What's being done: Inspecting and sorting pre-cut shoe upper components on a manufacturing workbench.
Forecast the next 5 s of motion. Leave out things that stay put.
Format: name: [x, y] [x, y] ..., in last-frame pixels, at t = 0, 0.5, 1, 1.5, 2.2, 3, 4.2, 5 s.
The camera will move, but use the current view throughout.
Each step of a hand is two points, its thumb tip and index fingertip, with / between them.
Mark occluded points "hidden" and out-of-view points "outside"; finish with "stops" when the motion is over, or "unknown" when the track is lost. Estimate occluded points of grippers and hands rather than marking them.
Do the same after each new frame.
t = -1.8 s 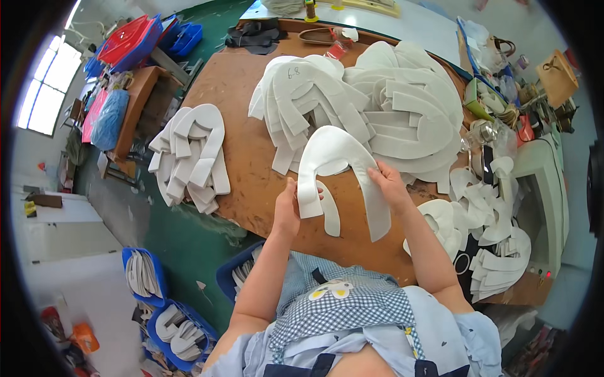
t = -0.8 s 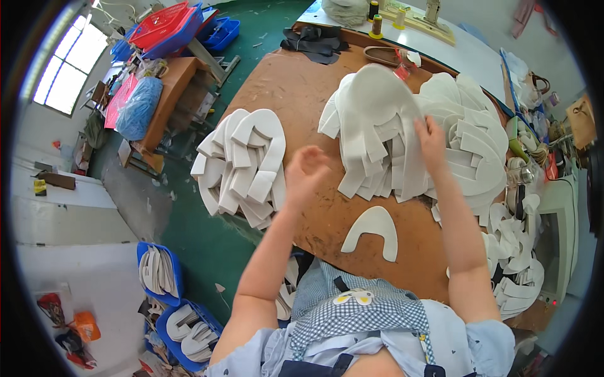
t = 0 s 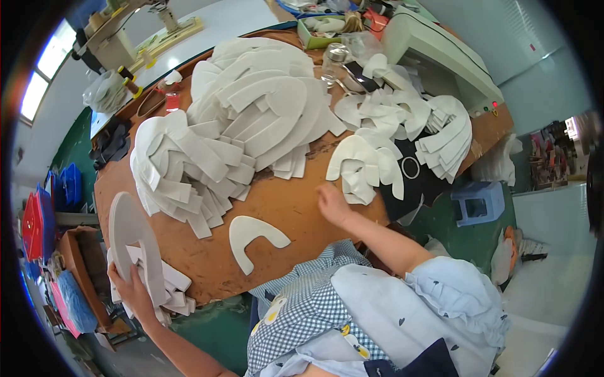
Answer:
small white curved toe piece: [247, 229] [247, 229] [244, 230] [230, 225] [281, 205] [275, 204] [273, 208] [276, 202]
large white U-shaped shoe upper: [126, 217] [277, 182] [279, 197] [286, 203] [279, 205] stops
left hand: [127, 267]/[115, 262] [272, 228]/[268, 227] [237, 250]/[223, 251] [228, 252]/[229, 251] [281, 224]/[287, 223] [272, 224]/[272, 232] [280, 238]/[280, 243] [302, 216]/[295, 193]
right hand: [321, 197]/[318, 190] [359, 163]/[363, 152] [313, 209]/[308, 188] [316, 207]/[309, 185] [291, 192]/[293, 189] [287, 194]/[291, 192] [284, 196]/[289, 192] [314, 197]/[318, 198]

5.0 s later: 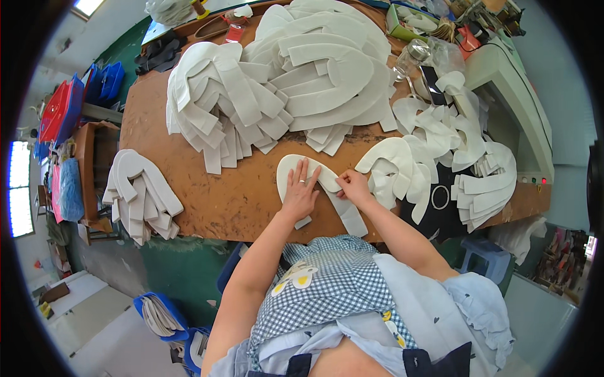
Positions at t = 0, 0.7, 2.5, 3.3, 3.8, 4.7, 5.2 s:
small white curved toe piece: [297, 168] [298, 167] [294, 171] [295, 175] [181, 173] [226, 170] [226, 170]
left hand: [316, 192]/[319, 167] [320, 194]/[319, 168] [304, 186]/[302, 182] [305, 191]/[305, 191] [175, 201]/[178, 195] [292, 191]/[284, 175] [300, 191]/[299, 185]
right hand: [336, 179]/[339, 182] [341, 183]/[350, 183] [324, 187]/[320, 174] [316, 192]/[312, 183] [337, 174]/[340, 173] [316, 168]/[317, 152] [310, 170]/[299, 163]

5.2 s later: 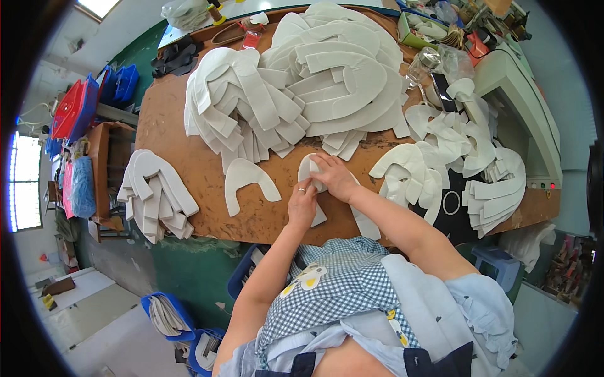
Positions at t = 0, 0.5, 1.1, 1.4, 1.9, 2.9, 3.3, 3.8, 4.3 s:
left hand: [316, 195]/[314, 189] [310, 188]/[305, 184] [306, 184]/[303, 181] [306, 184]/[303, 183] [304, 184]/[303, 186] [306, 189]/[300, 191] [308, 207]/[301, 205] [308, 209]/[301, 209] [311, 178]/[307, 166]
right hand: [326, 174]/[315, 167] [313, 178]/[317, 177] [309, 178]/[308, 180] [309, 179]/[308, 181] [309, 180]/[308, 184] [311, 182]/[313, 174] [320, 171]/[321, 159] [322, 170]/[322, 161] [325, 173]/[324, 171]

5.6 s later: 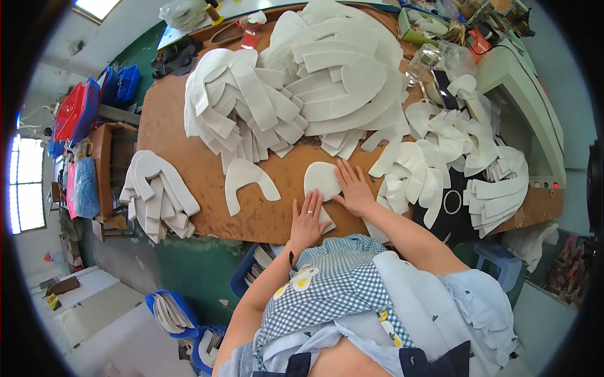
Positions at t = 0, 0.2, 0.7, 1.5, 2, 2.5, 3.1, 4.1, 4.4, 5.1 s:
large white U-shaped shoe upper: [322, 178] [322, 178] [326, 177] [190, 57] [218, 65] stops
small white curved toe piece: [388, 135] [388, 135] [388, 135] [388, 135] [391, 138] [350, 183] [317, 179] [312, 173] stops
left hand: [328, 221]/[320, 195] [317, 207]/[303, 191] [318, 199]/[307, 187] [177, 72]/[178, 71] [314, 199]/[315, 184] [329, 196]/[317, 173] [311, 194]/[309, 197] [299, 182]/[296, 188] [305, 200]/[303, 205] [301, 208]/[294, 205]
right hand: [334, 198]/[338, 169] [345, 210]/[350, 182] [345, 185]/[346, 176] [332, 201]/[331, 191] [395, 125]/[411, 129] [359, 179]/[354, 169] [325, 180]/[327, 173] [320, 166]/[325, 165] stops

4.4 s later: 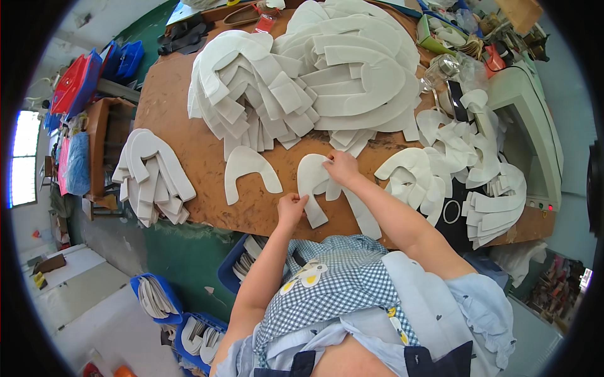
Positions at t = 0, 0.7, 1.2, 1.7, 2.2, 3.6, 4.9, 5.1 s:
small white curved toe piece: [315, 169] [316, 169] [317, 166] [317, 167] [318, 167] [318, 174] [229, 46] [229, 46]
large white U-shaped shoe upper: [316, 172] [316, 172] [316, 172] [316, 172] [316, 172] [318, 177] [229, 48] [229, 48]
left hand: [307, 195]/[304, 200] [301, 203]/[294, 199] [332, 194]/[328, 168] [333, 194]/[336, 173] [335, 195]/[338, 173] [314, 193]/[296, 178] [224, 162]/[209, 165] [238, 177]/[229, 176]
right hand: [326, 164]/[330, 162] [327, 164]/[330, 160] [352, 181]/[356, 175] [352, 183]/[358, 179] [348, 183]/[356, 174] [338, 179]/[340, 170] [345, 212]/[334, 197] [340, 209]/[334, 192]

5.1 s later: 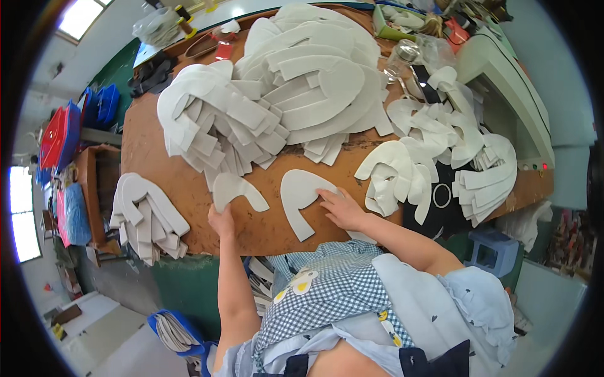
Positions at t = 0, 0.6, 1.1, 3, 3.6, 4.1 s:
small white curved toe piece: [229, 186] [305, 192] [300, 183] [303, 181] [304, 182] [298, 184]
left hand: [229, 201]/[220, 202] [295, 208]/[293, 210] [290, 198]/[288, 203] [326, 209]/[320, 182] [316, 222]/[298, 199] [300, 204]/[282, 191]
right hand: [331, 215]/[322, 200] [320, 182]/[323, 181] [311, 173]/[316, 171] [334, 183]/[336, 175] [328, 219]/[330, 191] [299, 185]/[294, 168]

